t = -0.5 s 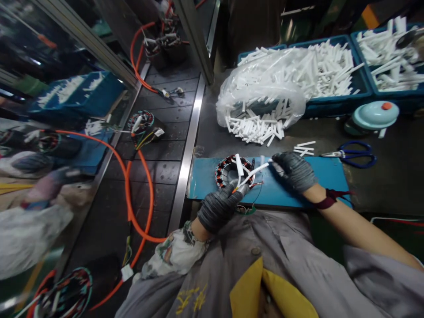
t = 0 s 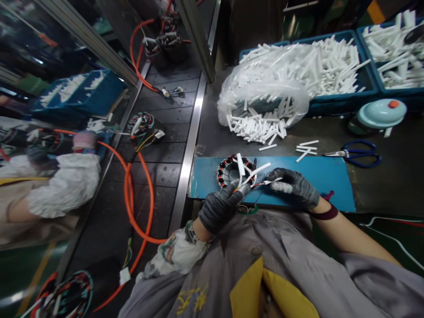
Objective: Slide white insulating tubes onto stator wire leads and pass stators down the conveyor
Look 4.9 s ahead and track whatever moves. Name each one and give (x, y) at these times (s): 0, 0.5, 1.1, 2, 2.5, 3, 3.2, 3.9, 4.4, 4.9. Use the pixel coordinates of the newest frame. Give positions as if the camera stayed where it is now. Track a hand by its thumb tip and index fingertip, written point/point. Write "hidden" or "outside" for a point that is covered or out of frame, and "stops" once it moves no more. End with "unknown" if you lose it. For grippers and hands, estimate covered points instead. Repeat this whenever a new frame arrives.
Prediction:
wound stator with orange cable: (236, 175) (235, 177) (202, 204) (13, 284) stops
wound stator with orange cable: (142, 128) (142, 128) (142, 128) (142, 128) (147, 144) (154, 165) (197, 174) (226, 176) stops
white insulating tube: (262, 168) (261, 168) (245, 175) hidden hidden hidden hidden hidden hidden hidden
white insulating tube: (272, 181) (254, 190) (248, 190) hidden hidden hidden hidden hidden hidden hidden
left hand: (235, 196)/(243, 189) (239, 199)/(242, 188) (229, 202)/(232, 195) unknown
right hand: (269, 185)/(266, 181) (261, 179)/(263, 196) (283, 184)/(277, 178) (282, 185)/(276, 179) (280, 185)/(276, 178) (277, 185)/(274, 179) (277, 184)/(273, 179) (249, 179)/(230, 170) (248, 177)/(233, 163) (247, 178)/(230, 169)

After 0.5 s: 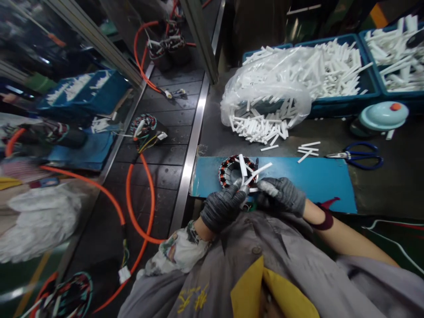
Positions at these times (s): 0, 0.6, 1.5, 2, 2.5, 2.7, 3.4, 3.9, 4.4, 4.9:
wound stator with orange cable: (238, 175) (206, 199) (25, 272) stops
wound stator with orange cable: (144, 130) (144, 130) (144, 130) (150, 144) (157, 163) (199, 173) (228, 175) (229, 175) (228, 172) (232, 176)
white insulating tube: (263, 168) (247, 174) hidden hidden hidden hidden hidden hidden hidden hidden
left hand: (241, 198)/(244, 187) (231, 201)/(234, 194) unknown
right hand: (262, 179)/(264, 196) (284, 185)/(278, 179) (283, 185)/(278, 180) (281, 185)/(277, 179) (279, 185)/(276, 179) (278, 184)/(274, 179) (251, 178)/(232, 169) (250, 177)/(235, 163) (249, 177)/(232, 168) (238, 177)/(237, 174)

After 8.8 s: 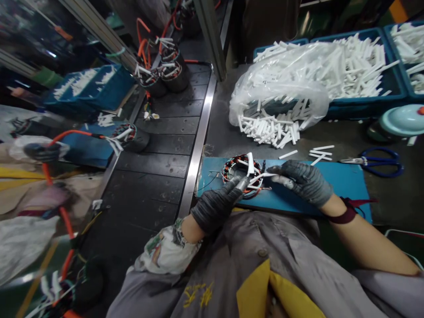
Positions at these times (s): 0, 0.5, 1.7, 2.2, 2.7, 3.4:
wound stator with orange cable: (242, 176) (242, 176) (244, 178) (243, 178) (243, 178) (171, 180)
white insulating tube: (270, 175) (259, 175) (268, 169) (268, 170) (268, 170) (178, 164)
white insulating tube: hidden hidden (265, 191) (271, 189) (265, 188) (183, 177)
left hand: (232, 197)/(245, 183) (235, 195)/(250, 180) (249, 195)/(251, 182) (247, 194)/(252, 186) (249, 196)/(246, 176) (174, 190)/(171, 185)
right hand: (273, 178)/(268, 175) (268, 173)/(261, 169) (269, 193)/(260, 186) (263, 193)/(260, 190) (288, 170)/(276, 185) (286, 178)/(280, 179)

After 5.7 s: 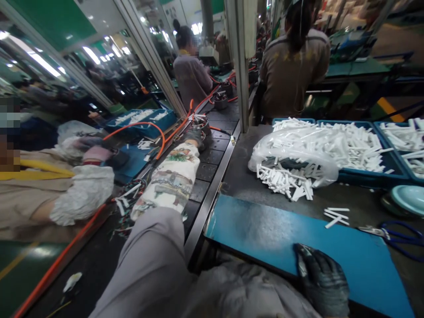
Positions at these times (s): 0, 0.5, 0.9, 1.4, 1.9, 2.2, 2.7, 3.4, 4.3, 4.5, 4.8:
wound stator with orange cable: hidden hidden hidden (240, 205) (255, 211) (257, 220) (255, 224) stops
white insulating tube: hidden hidden hidden hidden hidden hidden (291, 225) (280, 227) (288, 235) (278, 232) (283, 235)
right hand: (304, 259)/(297, 244) (303, 258)/(297, 246) (302, 256)/(296, 245) (303, 256)/(296, 246) (304, 208)/(299, 199) (297, 196)/(296, 192) (290, 227)/(285, 219) (274, 227)/(278, 224) (281, 238)/(278, 241) (281, 231)/(278, 253) (282, 238)/(278, 227)

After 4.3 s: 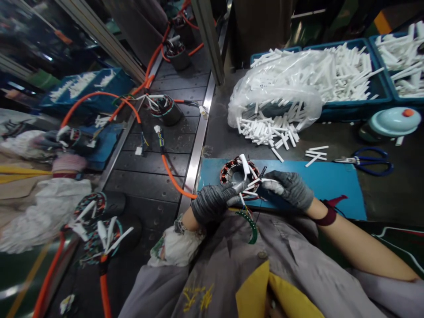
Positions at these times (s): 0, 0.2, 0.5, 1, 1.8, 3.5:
white insulating tube: (269, 180) (259, 180) (265, 181) (268, 177) (269, 170) (269, 169)
white insulating tube: hidden hidden hidden hidden (277, 187) (262, 188)
right hand: (262, 184)/(261, 187) (262, 178)/(261, 197) (263, 184)/(260, 175) (275, 159)/(265, 161) (279, 190)/(274, 185) (266, 192)/(257, 183)

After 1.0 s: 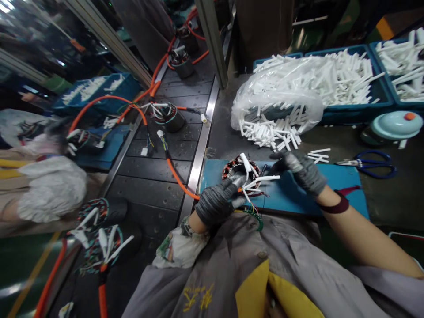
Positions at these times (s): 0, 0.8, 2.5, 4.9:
wound stator with orange cable: (241, 177) (250, 176) (249, 179) (114, 233)
wound stator with orange cable: (168, 117) (168, 117) (168, 117) (178, 157)
white insulating tube: hidden (278, 187) (264, 189) hidden
left hand: (242, 195)/(243, 180) (248, 192)/(242, 181) (247, 194)/(244, 183) (186, 148)/(183, 147)
right hand: (277, 160)/(266, 162) (280, 191)/(276, 185) (268, 192)/(259, 183) (282, 194)/(275, 188)

